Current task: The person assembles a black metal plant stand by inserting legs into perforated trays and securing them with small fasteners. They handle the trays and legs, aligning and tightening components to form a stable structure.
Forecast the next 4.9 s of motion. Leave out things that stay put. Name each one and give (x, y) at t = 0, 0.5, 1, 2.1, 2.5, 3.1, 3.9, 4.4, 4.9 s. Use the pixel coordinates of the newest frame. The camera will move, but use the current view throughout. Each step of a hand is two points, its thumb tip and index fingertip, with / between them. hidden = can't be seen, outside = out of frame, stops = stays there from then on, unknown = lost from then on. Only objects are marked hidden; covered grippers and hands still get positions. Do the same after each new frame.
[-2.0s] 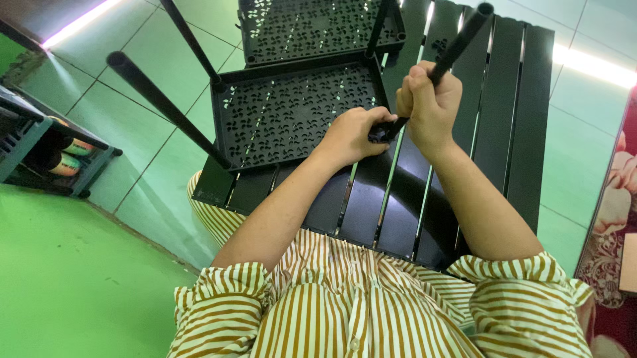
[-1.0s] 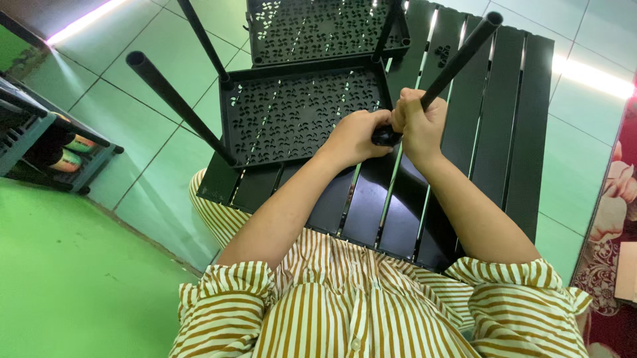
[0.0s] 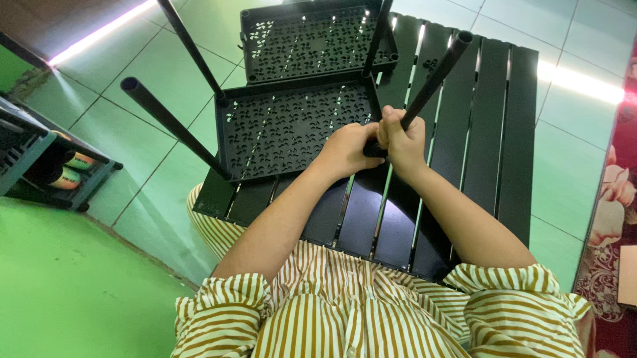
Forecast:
black perforated tray: (299, 127) (300, 125) (301, 126) (299, 124) (300, 124) (299, 124) (308, 146) stops
black tube leg: (423, 94) (426, 95) (425, 94) (426, 92) (428, 94) (423, 91) (444, 122) stops
black tube leg: (378, 34) (378, 34) (378, 34) (378, 34) (378, 34) (378, 34) (404, 19) (400, 33) (407, 29)
left hand: (379, 162)/(381, 137) (381, 162)/(381, 138) (384, 160)/(381, 140) (381, 164)/(383, 134) (381, 164)/(381, 142) (380, 161)/(380, 136) (389, 193)/(382, 134) stops
right hand: (389, 110)/(391, 137) (388, 112)/(393, 136) (387, 115)/(387, 138) (385, 113)/(390, 138) (385, 117)/(392, 139) (380, 118)/(386, 135) (376, 32)/(382, 59) (373, 41)/(386, 65) (389, 34)/(385, 48)

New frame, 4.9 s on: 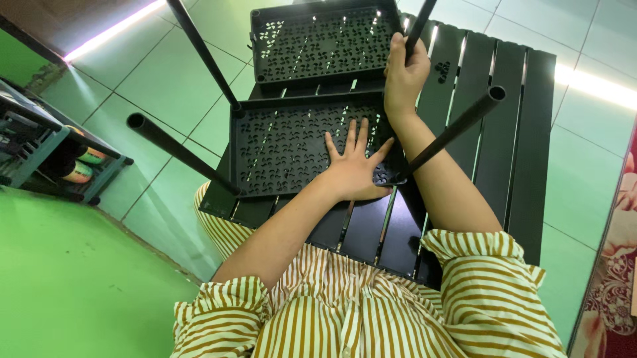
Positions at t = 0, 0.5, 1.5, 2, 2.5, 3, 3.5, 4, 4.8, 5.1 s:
black tube leg: (416, 32) (416, 33) (411, 33) (425, 41) (471, 46) (462, 16) (427, 45) (408, 47) (406, 38) (409, 43)
right hand: (398, 37)/(393, 50) (397, 37)/(397, 58) (395, 38)/(396, 57) (414, 24)/(415, 27) (473, 52)/(463, 12) (475, 5)/(466, 17) (435, 24)/(435, 25) (412, 22)/(413, 25) (397, 17)/(397, 32) (398, 30)/(401, 46)

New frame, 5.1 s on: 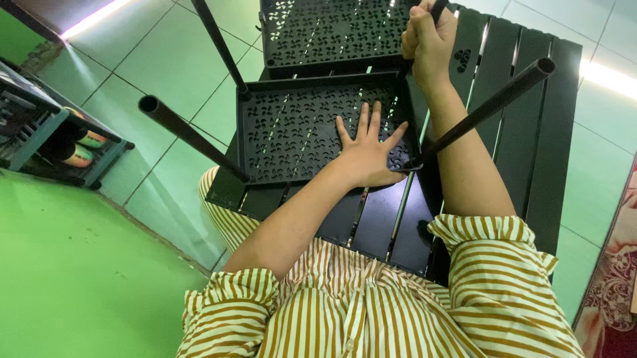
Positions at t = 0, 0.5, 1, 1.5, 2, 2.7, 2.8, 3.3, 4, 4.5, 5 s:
black perforated tray: (326, 131) (325, 131) (324, 129) (326, 128) (327, 126) (325, 128) (324, 127) (326, 127) (325, 128) (322, 124) (318, 121)
black tube leg: (481, 115) (481, 115) (481, 115) (481, 115) (481, 115) (481, 115) (481, 115) (481, 115) (481, 115) (481, 115) (459, 103)
black tube leg: (429, 26) (434, 12) (428, 28) (427, 27) (431, 17) (425, 29) (424, 30) (426, 23) (419, 34) (414, 26) (405, 45)
right hand: (417, 11)/(420, 30) (414, 15)/(419, 10) outside/(428, 5) (421, 4)/(423, 32) (418, 8)/(417, 27) (399, 30)/(413, 55) (398, 32)/(413, 56) (399, 31)/(407, 52) (403, 26)/(410, 56) (409, 41)/(397, 45) (474, 113)/(427, 136)

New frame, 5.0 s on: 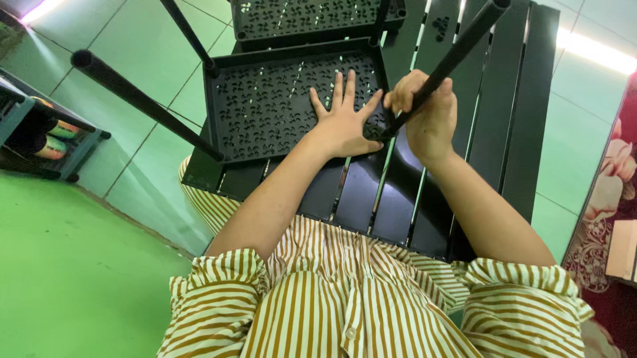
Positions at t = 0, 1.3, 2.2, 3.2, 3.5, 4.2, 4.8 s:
black tube leg: (441, 72) (448, 75) (440, 69) (468, 67) (455, 86) (459, 79) (466, 74)
black tube leg: (150, 108) (150, 108) (150, 108) (150, 108) (163, 92) (160, 85) (159, 95)
black tube leg: (189, 33) (189, 33) (189, 33) (189, 33) (189, 33) (189, 33) (195, 2)
left hand: (381, 150)/(380, 91) (383, 151)/(382, 90) (383, 149)/(380, 88) (239, 145)/(216, 126) (208, 102)/(219, 123) (205, 99)/(218, 120) outside/(213, 0)
right hand: (456, 82)/(409, 110) (395, 95)/(410, 117) (393, 102)/(397, 116) (397, 99)/(408, 119) (397, 103)/(406, 124) (396, 102)/(407, 123) (395, 105)/(410, 127)

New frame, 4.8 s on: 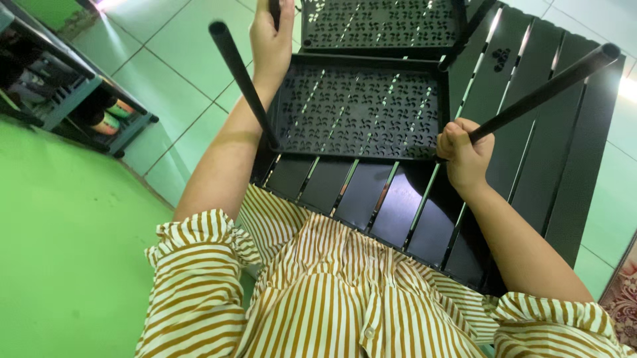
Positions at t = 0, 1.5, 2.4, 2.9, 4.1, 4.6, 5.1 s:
black perforated tray: (358, 109) (360, 112) (361, 113) (380, 112) (362, 97) stops
black perforated tray: (383, 23) (377, 16) outside hidden outside outside outside
black tube leg: (527, 103) (515, 115) stops
black tube leg: (247, 88) (247, 88) (247, 88) (247, 88) (283, 58) (282, 60) (280, 68)
black tube leg: (275, 12) (331, 14) stops
left hand: (289, 2)/(285, 11) (211, 122)/(236, 89) (306, 153)/(279, 100) (317, 137)/(290, 86) (292, 22)/outside (288, 19)/outside (293, 18)/outside
right hand: (449, 126)/(461, 149) (457, 34)/(455, 21) (512, 27)/(514, 13) outside (631, 11)/outside outside outside

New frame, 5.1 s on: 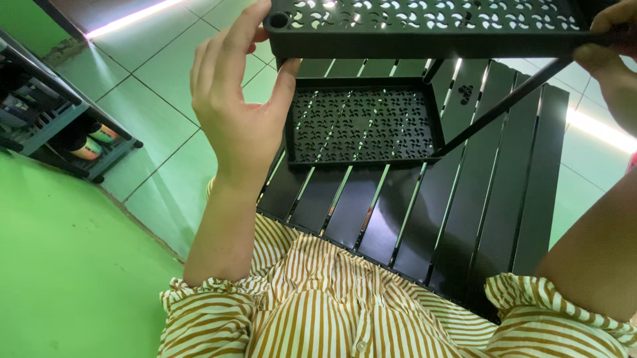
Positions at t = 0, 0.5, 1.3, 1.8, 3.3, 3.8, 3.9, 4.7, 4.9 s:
black perforated tray: (436, 22) (448, 22) (456, 26) (456, 33) (420, 21) (409, 22) (408, 23) (401, 27) (394, 27)
black tube leg: (510, 101) (510, 101) (510, 101) (510, 101) (507, 91) (510, 88) stops
black tube leg: (287, 104) (282, 68) (291, 108) (292, 112) (290, 97) stops
left hand: (296, 59)/(262, 13) (297, 59)/(261, 13) (298, 65)/(246, 36) (294, 65)/(265, 41) (553, 46)/(629, 6) (552, 42)/(616, 5) (551, 42)/(614, 6) (552, 45)/(606, 11) unknown
right hand: (595, 61)/(595, 58) (405, 78)/(411, 44) (320, 47)/(296, 27) (332, 56)/(297, 29) (556, 58)/(596, 33) (551, 59)/(590, 44) (552, 60)/(588, 43) (555, 65)/(614, 25) (552, 69)/(596, 35)

